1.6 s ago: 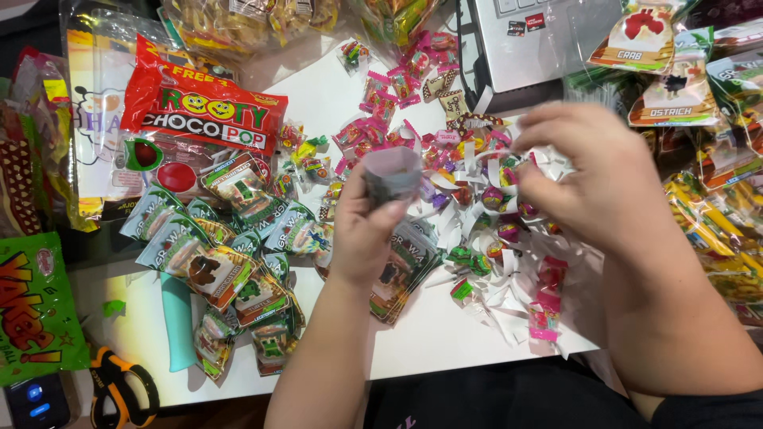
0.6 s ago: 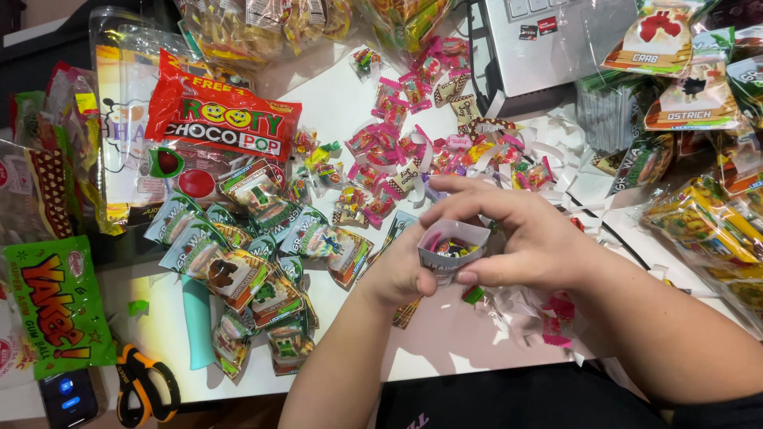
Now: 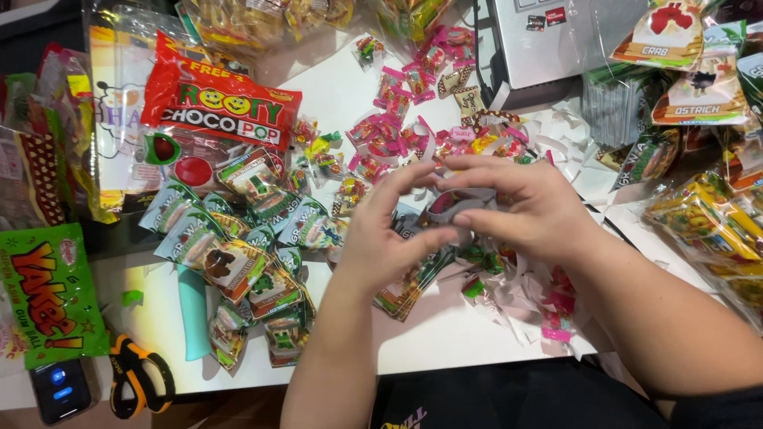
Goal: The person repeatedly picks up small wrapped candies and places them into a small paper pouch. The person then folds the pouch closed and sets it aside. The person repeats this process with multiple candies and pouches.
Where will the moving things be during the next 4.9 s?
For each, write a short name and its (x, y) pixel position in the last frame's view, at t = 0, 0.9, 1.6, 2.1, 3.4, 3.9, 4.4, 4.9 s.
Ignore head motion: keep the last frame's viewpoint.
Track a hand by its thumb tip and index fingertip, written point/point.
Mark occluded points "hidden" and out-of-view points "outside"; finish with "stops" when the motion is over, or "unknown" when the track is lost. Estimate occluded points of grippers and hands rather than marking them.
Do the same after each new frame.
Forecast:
small printed paper pouch: (459, 212) (444, 216) (443, 212) (457, 222) (459, 223) (438, 231) (437, 219) (458, 185)
left hand: (456, 236)/(430, 165) (439, 215)/(441, 198) (433, 210)/(439, 210) (439, 209)/(444, 206) (433, 202)/(436, 199) (406, 201)/(396, 201) (411, 181)/(416, 193) (428, 190)/(421, 168)
right hand: (458, 222)/(445, 186) (450, 221)/(438, 196) (460, 208)/(447, 197) (453, 207)/(451, 205) (463, 190)/(460, 195) (468, 261)/(419, 213) (438, 228)/(440, 179) (470, 184)/(473, 150)

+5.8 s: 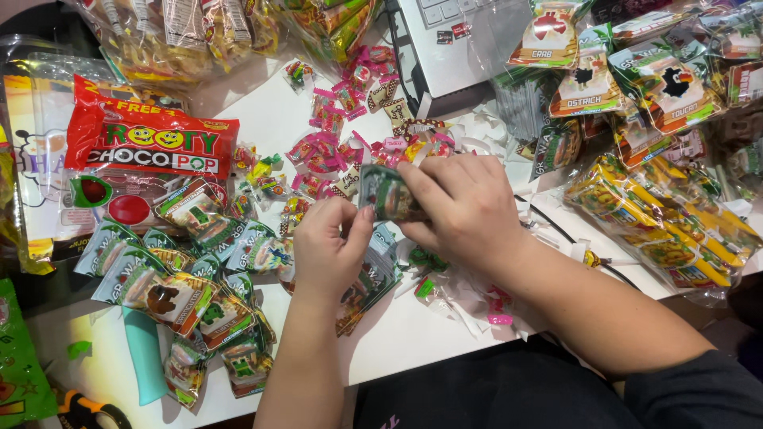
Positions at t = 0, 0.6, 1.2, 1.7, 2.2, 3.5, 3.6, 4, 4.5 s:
small printed paper pouch: (389, 194) (385, 228) (572, 40) (597, 41) (621, 41) stops
small printed paper pouch: (367, 276) (367, 276) (367, 276) (376, 250) (363, 254) (397, 225) (392, 222) (388, 213) (391, 201)
left hand: (367, 207)/(357, 230) (361, 203)/(362, 211) (367, 230)/(347, 202) (381, 282)/(351, 246) (373, 284)/(348, 219) (406, 256)/(382, 194) (396, 247)/(372, 184) (397, 224)/(376, 179) (390, 212)/(377, 174)
right hand: (396, 208)/(399, 165) (391, 248)/(386, 202) (569, 77)/(620, 28) (498, 123)/(524, 74) (385, 266)/(381, 234) (413, 225)/(422, 238) (415, 224)/(418, 228) (411, 211)/(420, 205) (408, 219)/(399, 211)

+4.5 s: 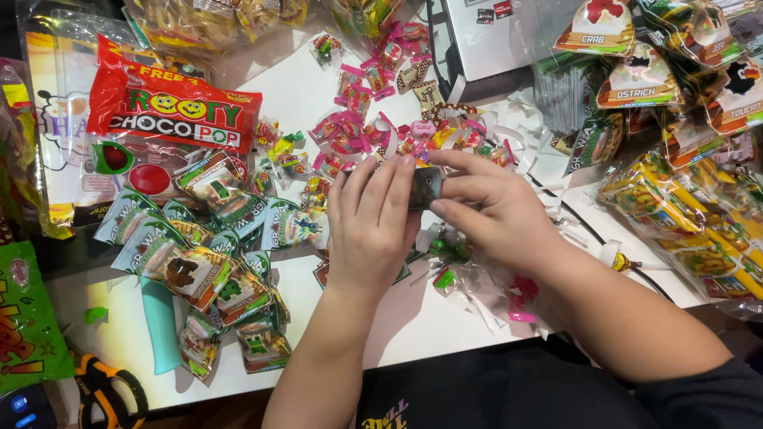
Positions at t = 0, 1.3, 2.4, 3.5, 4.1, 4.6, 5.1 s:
small printed paper pouch: (423, 187) (382, 193) (383, 201) (368, 197) (357, 193) (354, 197) (358, 201)
light pink wrapped candy: (423, 129) (423, 129) (423, 129) hidden (410, 153) hidden hidden
left hand: (418, 199)/(411, 157) (397, 196)/(361, 166) (398, 210)/(376, 162) (381, 184)/(365, 158) (372, 176)/(350, 157) (359, 182)/(353, 166) (374, 198)/(356, 165)
right hand: (439, 207)/(430, 197) (434, 97)/(425, 82) (404, 230)/(406, 223) (414, 121)/(408, 105) (420, 155)/(426, 139) (361, 217)/(367, 223) (395, 218)/(370, 204)

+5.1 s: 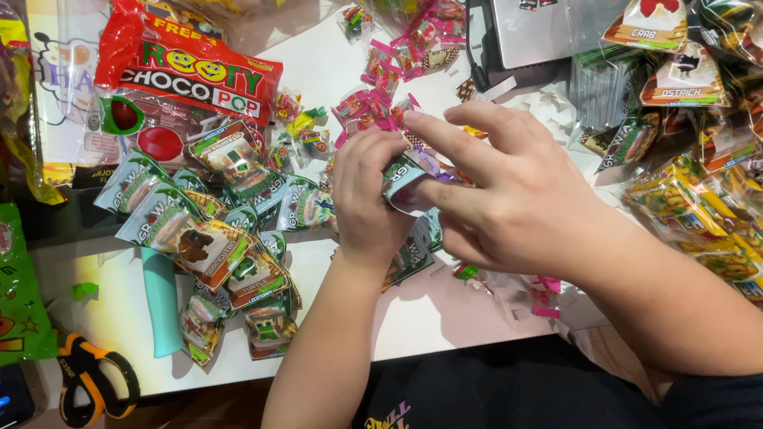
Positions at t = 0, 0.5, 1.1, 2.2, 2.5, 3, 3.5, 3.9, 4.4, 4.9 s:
small printed paper pouch: (405, 181) (411, 181) (401, 175) (395, 182) (393, 173) (416, 176) (418, 183) (419, 179) (418, 177) (428, 180)
pink and red wrapped candy: hidden hidden hidden (445, 101) (468, 117) (481, 114) (425, 199) (436, 181) hidden hidden
left hand: (424, 179)/(402, 144) (421, 169)/(404, 143) (418, 164)/(390, 134) (416, 163)/(389, 142) (408, 154)/(385, 137) (437, 172)/(413, 142) (431, 175)/(419, 149) (435, 173)/(423, 146) (426, 164)/(430, 146) (445, 176)/(427, 141)
right hand: (447, 201)/(420, 185) (446, 225)/(421, 198) (479, 148)/(454, 127) (466, 111)/(462, 104) (488, 113)/(487, 109) (522, 121)/(487, 118) (444, 211)/(428, 200) (461, 196)/(440, 185) (445, 181)/(460, 194) (512, 220)/(457, 200)

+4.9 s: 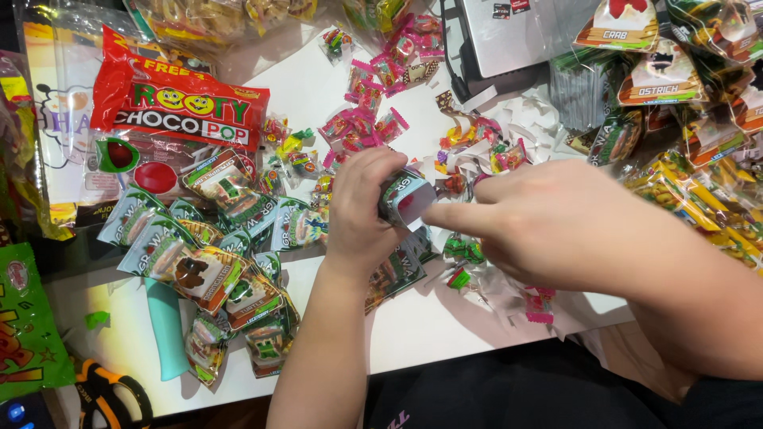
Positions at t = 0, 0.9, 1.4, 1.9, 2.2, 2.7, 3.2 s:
small printed paper pouch: (407, 198) (397, 197) (395, 204) (398, 196) (384, 181) (361, 190) (365, 193)
pink and orange wrapped candy: hidden (436, 184) (420, 189) (407, 192) (401, 194) hidden hidden
left hand: (423, 193)/(402, 161) (420, 210)/(400, 161) (419, 209)/(411, 166) (416, 193)/(396, 156) (408, 184)/(371, 151) (380, 167)/(341, 168) (374, 169)/(341, 169)
right hand: (489, 232)/(434, 216) (463, 177)/(443, 162) (403, 221)/(429, 218) (396, 183)/(384, 182) (436, 183)/(427, 178) (376, 183)/(373, 182) (383, 213)/(389, 189)

